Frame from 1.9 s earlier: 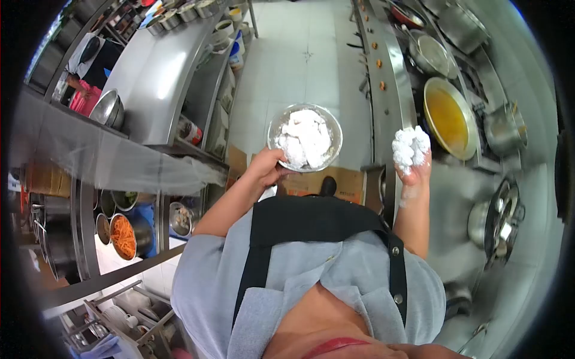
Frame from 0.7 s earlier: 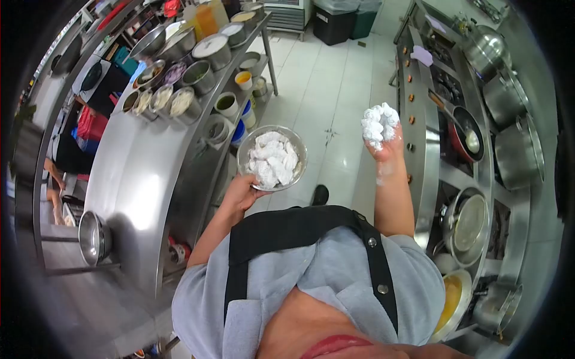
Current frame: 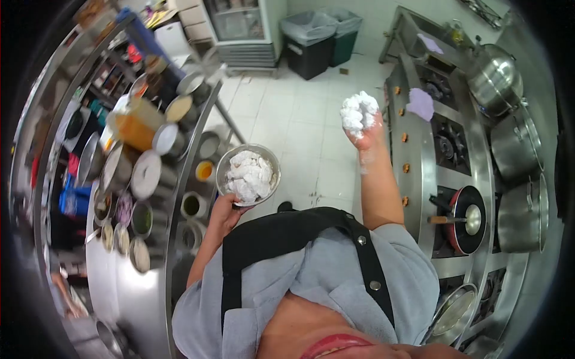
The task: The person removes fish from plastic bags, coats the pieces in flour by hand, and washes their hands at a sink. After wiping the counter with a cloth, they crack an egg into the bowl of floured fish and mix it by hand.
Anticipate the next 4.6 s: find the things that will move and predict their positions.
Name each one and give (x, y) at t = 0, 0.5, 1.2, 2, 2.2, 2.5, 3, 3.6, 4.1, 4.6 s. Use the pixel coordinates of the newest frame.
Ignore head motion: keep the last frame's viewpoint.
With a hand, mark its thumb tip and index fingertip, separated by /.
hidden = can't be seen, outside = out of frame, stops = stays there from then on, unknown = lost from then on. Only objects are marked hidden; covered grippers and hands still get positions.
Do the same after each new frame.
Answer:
steel bowl of floured fish: (248, 175) (311, 78) (344, 20) (425, 26) (433, 32) (436, 36) stops
left hand: (238, 198)/(243, 186) (299, 87)/(302, 86) (334, 22)/(336, 22) (420, 21)/(422, 24) (428, 28)/(431, 31) (433, 30)/(431, 33) (451, 33)/(454, 36) (444, 40)/(447, 42) (440, 39)/(440, 42) (440, 37)/(441, 41)
right hand: (363, 94)/(364, 105) (407, 60)/(406, 65) (404, 19)/(403, 20) (439, 15)/(436, 13) (442, 14)/(439, 11) (443, 18)/(441, 16) (442, 23)/(440, 22) (446, 34)/(443, 34) (438, 44)/(436, 46) (438, 48)/(437, 48)

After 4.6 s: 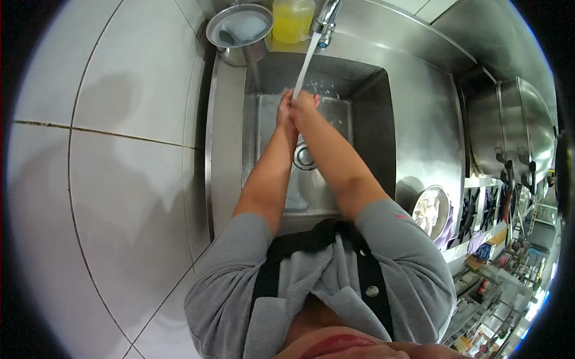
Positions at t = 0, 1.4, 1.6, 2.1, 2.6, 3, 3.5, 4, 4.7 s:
left hand: (286, 89)/(299, 89) (314, 114)/(316, 112) (292, 84)/(300, 87) (306, 82)/(309, 83) (290, 160)/(289, 145) (242, 173)/(218, 154) (259, 74)/(269, 67) (297, 110)/(291, 114) (350, 179)/(346, 170)
right hand: (291, 90)/(285, 90) (293, 80)/(286, 79) (289, 85)/(282, 82) (286, 103)/(308, 89) (284, 101)/(286, 101) (291, 89)/(292, 87) (291, 75)/(287, 75) (309, 35)/(319, 29) (406, 252)/(405, 245)

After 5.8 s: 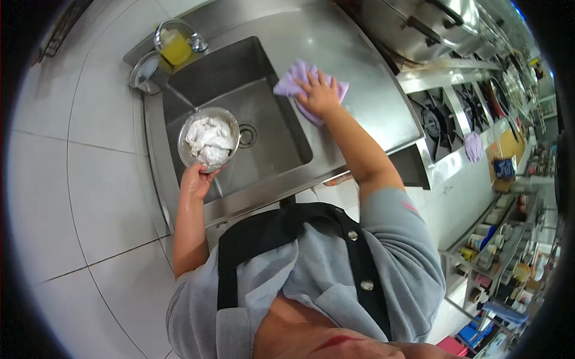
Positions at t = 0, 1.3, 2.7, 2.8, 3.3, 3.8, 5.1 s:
steel bowl of floured fish: (208, 140) (153, 201) (145, 202) (155, 192) (209, 166) (323, 253) (495, 249)
purple cloth: (307, 88) (150, 110) (369, 80) (388, 108) (265, 194) (335, 197) (393, 145)
left hand: (205, 164)/(209, 154) (163, 231)/(163, 221) (148, 236)/(151, 225) (153, 230)/(158, 220) (187, 201)/(200, 186) (246, 296)/(257, 276) (481, 246)/(480, 245)
right hand: (303, 98)/(303, 80) (157, 110)/(154, 103) (373, 84)/(375, 78) (392, 115)/(394, 108) (278, 194)/(266, 180) (301, 236)/(284, 215) (447, 279)/(446, 275)

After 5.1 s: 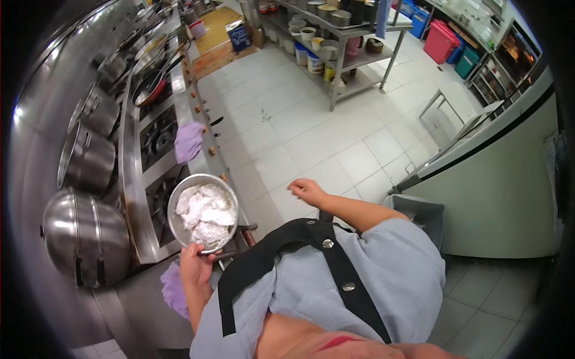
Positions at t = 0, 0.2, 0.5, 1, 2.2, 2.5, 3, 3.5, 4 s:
steel bowl of floured fish: (203, 213) (261, 154) (316, 109) (361, 63) (422, 34) (421, 24) (394, 10) stops
left hand: (199, 245)/(202, 240) (248, 181)/(253, 175) (303, 126)/(304, 124) (347, 68)/(347, 68) (415, 34)/(415, 34) (416, 26)/(416, 27) (398, 15)/(395, 15) (401, 1)/(400, 0) outside
right hand: (292, 190)/(289, 190) (338, 157)/(334, 159) (368, 132)/(363, 135) (402, 86)/(398, 87) (440, 43)/(435, 44) (438, 32)/(434, 33) (436, 29)/(434, 30) (424, 19)/(422, 20) (412, 10)/(410, 11)

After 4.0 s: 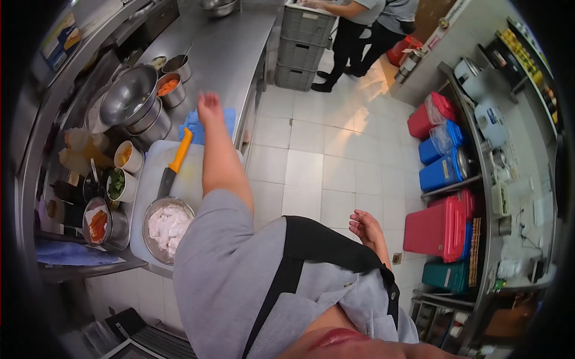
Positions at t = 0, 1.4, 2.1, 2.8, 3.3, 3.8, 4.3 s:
steel bowl of floured fish: (169, 230) (169, 230) (169, 230) (168, 142) (229, 62) (224, 58) (222, 60)
left hand: (205, 95)/(202, 92) (233, 120)/(227, 113) (198, 223)/(200, 224) (196, 146)/(179, 149) (231, 72)/(223, 77) (208, 116)/(192, 116) (223, 93)/(206, 91)
right hand: (360, 214)/(355, 212) (220, 86)/(212, 93) (203, 122)/(192, 110) (232, 75)/(229, 76) (253, 53)/(249, 54) (241, 47)/(238, 48) outside

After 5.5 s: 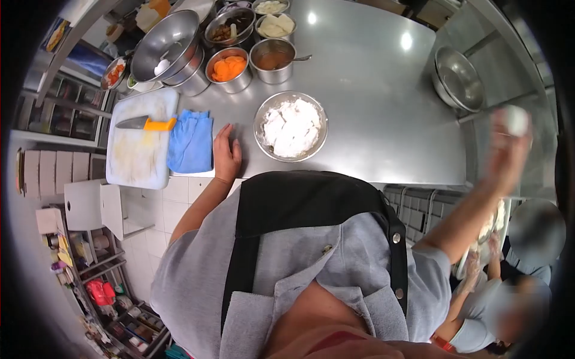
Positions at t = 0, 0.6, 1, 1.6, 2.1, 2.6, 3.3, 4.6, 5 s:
white egg: (515, 121) (330, 134) (312, 117) (298, 111) (295, 114) (297, 97) hidden (176, 53) (176, 53)
white egg: hidden hidden hidden hidden hidden hidden hidden (357, 132) (325, 128)
left hand: (237, 141)/(231, 125) (261, 124)/(256, 111) (299, 133)/(311, 108) (295, 120)/(293, 105) (283, 122)/(288, 104) (272, 110)/(281, 93) (186, 41)/(176, 23) (273, 107)/(281, 95) (258, 120)/(263, 103)
right hand: (514, 137)/(516, 111) (326, 146)/(326, 125) (314, 122)/(307, 112) (299, 123)/(292, 106) (301, 121)/(289, 107) (308, 107)/(315, 89) unknown

